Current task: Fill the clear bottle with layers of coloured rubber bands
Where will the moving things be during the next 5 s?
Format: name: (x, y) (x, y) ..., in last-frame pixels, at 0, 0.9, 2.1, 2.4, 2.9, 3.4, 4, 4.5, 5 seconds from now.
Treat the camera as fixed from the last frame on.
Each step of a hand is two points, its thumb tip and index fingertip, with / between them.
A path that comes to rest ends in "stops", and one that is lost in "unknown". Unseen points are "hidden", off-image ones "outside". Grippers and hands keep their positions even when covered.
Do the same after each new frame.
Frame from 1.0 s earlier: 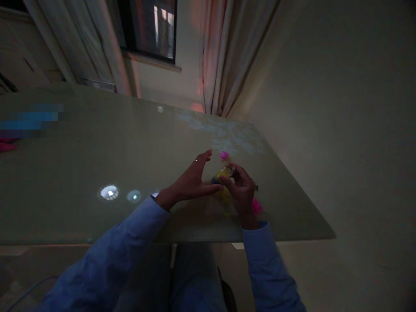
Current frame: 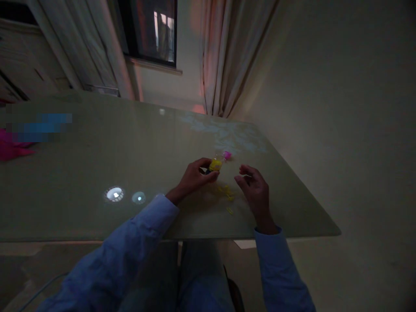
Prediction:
clear bottle with coloured rubber bands: (214, 166) (215, 166) (216, 167) (215, 169) (219, 176) (220, 179) (221, 170) (222, 170) (247, 169)
bunch of yellow rubber bands: (229, 192) (229, 192) (233, 191) (236, 183) (239, 166) (229, 177) hidden hidden hidden
left hand: (218, 173)/(216, 165) (218, 174)/(216, 165) (219, 175)/(216, 166) (218, 176)/(215, 166) (219, 183)/(219, 173) (220, 186)/(220, 176) (223, 179)/(222, 170) (223, 180)/(222, 168) (218, 195)/(222, 183)
right hand: (236, 176)/(240, 166) (231, 201)/(232, 188) (234, 191)/(234, 194) (237, 181)/(238, 186) (241, 166)/(240, 169) (232, 176)/(234, 178) (227, 180)/(235, 157) (222, 172)/(227, 163) (248, 167)/(257, 161)

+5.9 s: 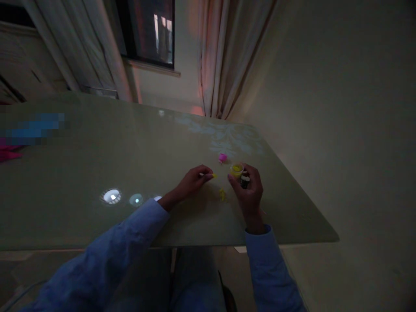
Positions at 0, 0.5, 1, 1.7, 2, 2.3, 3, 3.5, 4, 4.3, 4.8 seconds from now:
clear bottle with coloured rubber bands: (237, 172) (222, 176) (222, 176) (221, 179) (221, 177) (220, 177) (206, 165) (208, 166) (209, 167) (211, 174) (214, 177)
bunch of yellow rubber bands: (222, 194) (222, 194) (222, 194) (222, 194) (222, 194) (222, 194) (222, 194) (224, 194) (225, 191) (231, 176) (225, 170)
left hand: (213, 174)/(211, 178) (213, 170)/(212, 173) (213, 173)/(217, 170) (219, 185)/(221, 174) (221, 187)/(217, 159) (220, 192)/(218, 166) (211, 174)/(208, 167) (212, 175)/(207, 166) (211, 177)/(208, 166) (209, 182)/(210, 173) (209, 185)/(213, 175)
right hand: (231, 175)/(239, 166) (221, 181)/(221, 168) (219, 181)/(221, 168) (217, 182)/(220, 170) (217, 182)/(223, 170) (218, 182)/(223, 169) (223, 185)/(228, 171) (223, 197)/(219, 192) (228, 188)/(224, 191) (230, 177)/(230, 179) (224, 171)/(225, 172)

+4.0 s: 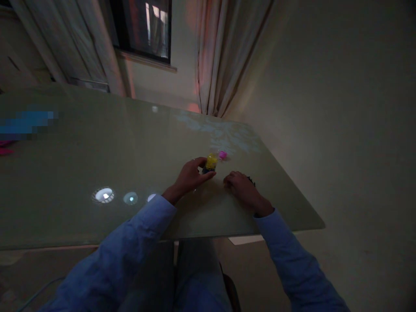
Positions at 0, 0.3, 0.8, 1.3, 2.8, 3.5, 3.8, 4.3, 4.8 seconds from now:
clear bottle with coloured rubber bands: (211, 164) (213, 170) (215, 173) (216, 174) (217, 174) (217, 169) (220, 170) (233, 183) (263, 195)
bunch of yellow rubber bands: (226, 186) (233, 172) (228, 166) (225, 171) hidden hidden hidden hidden hidden
left hand: (213, 173)/(209, 163) (211, 178)/(211, 169) (210, 181)/(214, 171) (210, 181)/(213, 172) (216, 184)/(216, 173) (219, 181)/(219, 173) (221, 182)/(218, 170) (204, 156)/(205, 161) (210, 177)/(210, 176)
right hand: (228, 184)/(224, 186) (231, 174)/(231, 175) (227, 167)/(227, 168) (227, 170)/(222, 171) (232, 174)/(221, 171) (216, 172)/(225, 157) (222, 169)/(225, 161) (240, 177)/(241, 170) (269, 192)/(271, 182)

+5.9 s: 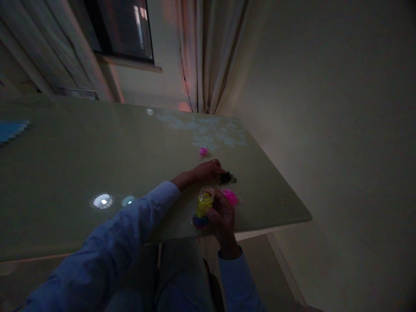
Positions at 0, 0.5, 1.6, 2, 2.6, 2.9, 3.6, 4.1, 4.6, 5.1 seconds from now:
clear bottle with coloured rubber bands: (204, 206) (204, 205) (204, 202) (204, 202) (204, 196) (198, 183) (184, 176) (182, 177) stops
bunch of black rubber bands: hidden (224, 174) (221, 166) (221, 169) (205, 160) (176, 155) (173, 166) (176, 172) (175, 167) (173, 166)
left hand: (218, 176)/(226, 174) (220, 174)/(224, 175) (216, 166)/(218, 166) (215, 168)/(217, 169) (201, 162)/(202, 163) (172, 158)/(171, 162) (165, 167)/(167, 169) (169, 172)/(171, 173) (169, 167)/(175, 169) (167, 170)/(174, 165)
right hand: (208, 209)/(207, 192) (208, 206)/(208, 191) (207, 202)/(209, 189) (208, 201)/(208, 189) (206, 195)/(208, 184) (196, 186)/(201, 174) (182, 179)/(179, 167) (178, 180)/(176, 168) (177, 180)/(179, 167) (177, 179)/(182, 166)

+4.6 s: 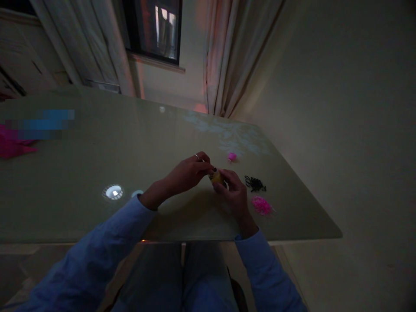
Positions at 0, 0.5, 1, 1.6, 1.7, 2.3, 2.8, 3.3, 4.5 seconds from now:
clear bottle with coloured rubber bands: (218, 179) (218, 181) (218, 181) (218, 179) (219, 178) (219, 176) (214, 174) stops
left hand: (210, 170)/(213, 172) (215, 174)/(219, 169) (217, 185)/(222, 174) (218, 195)/(220, 159) (219, 195)/(221, 162) (221, 186)/(221, 177) (218, 182)/(215, 174) stops
right hand: (215, 183)/(217, 171) (217, 183)/(220, 171) (217, 183)/(219, 170) (221, 181)/(222, 168) (222, 181)/(223, 168) (223, 180)/(225, 168) (241, 193)/(243, 183) (271, 190)/(267, 183) (266, 185)/(261, 184)

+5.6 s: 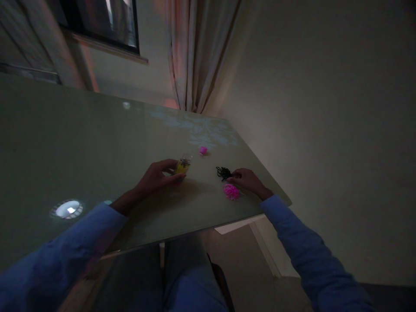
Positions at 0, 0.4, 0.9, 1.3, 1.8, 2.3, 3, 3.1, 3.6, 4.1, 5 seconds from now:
bunch of black rubber bands: hidden hidden hidden hidden hidden (230, 171) (230, 169) (230, 169) (219, 164) (200, 161) (195, 165)
right hand: (228, 179)/(231, 179) (227, 177)/(231, 180) (231, 175)/(230, 178) (230, 174)/(233, 181) (227, 177)/(231, 179) (231, 175)/(233, 178) (233, 171)/(234, 175) (232, 171)/(233, 175) (220, 167)/(221, 171) (201, 164)/(203, 168) (198, 168)/(203, 174)

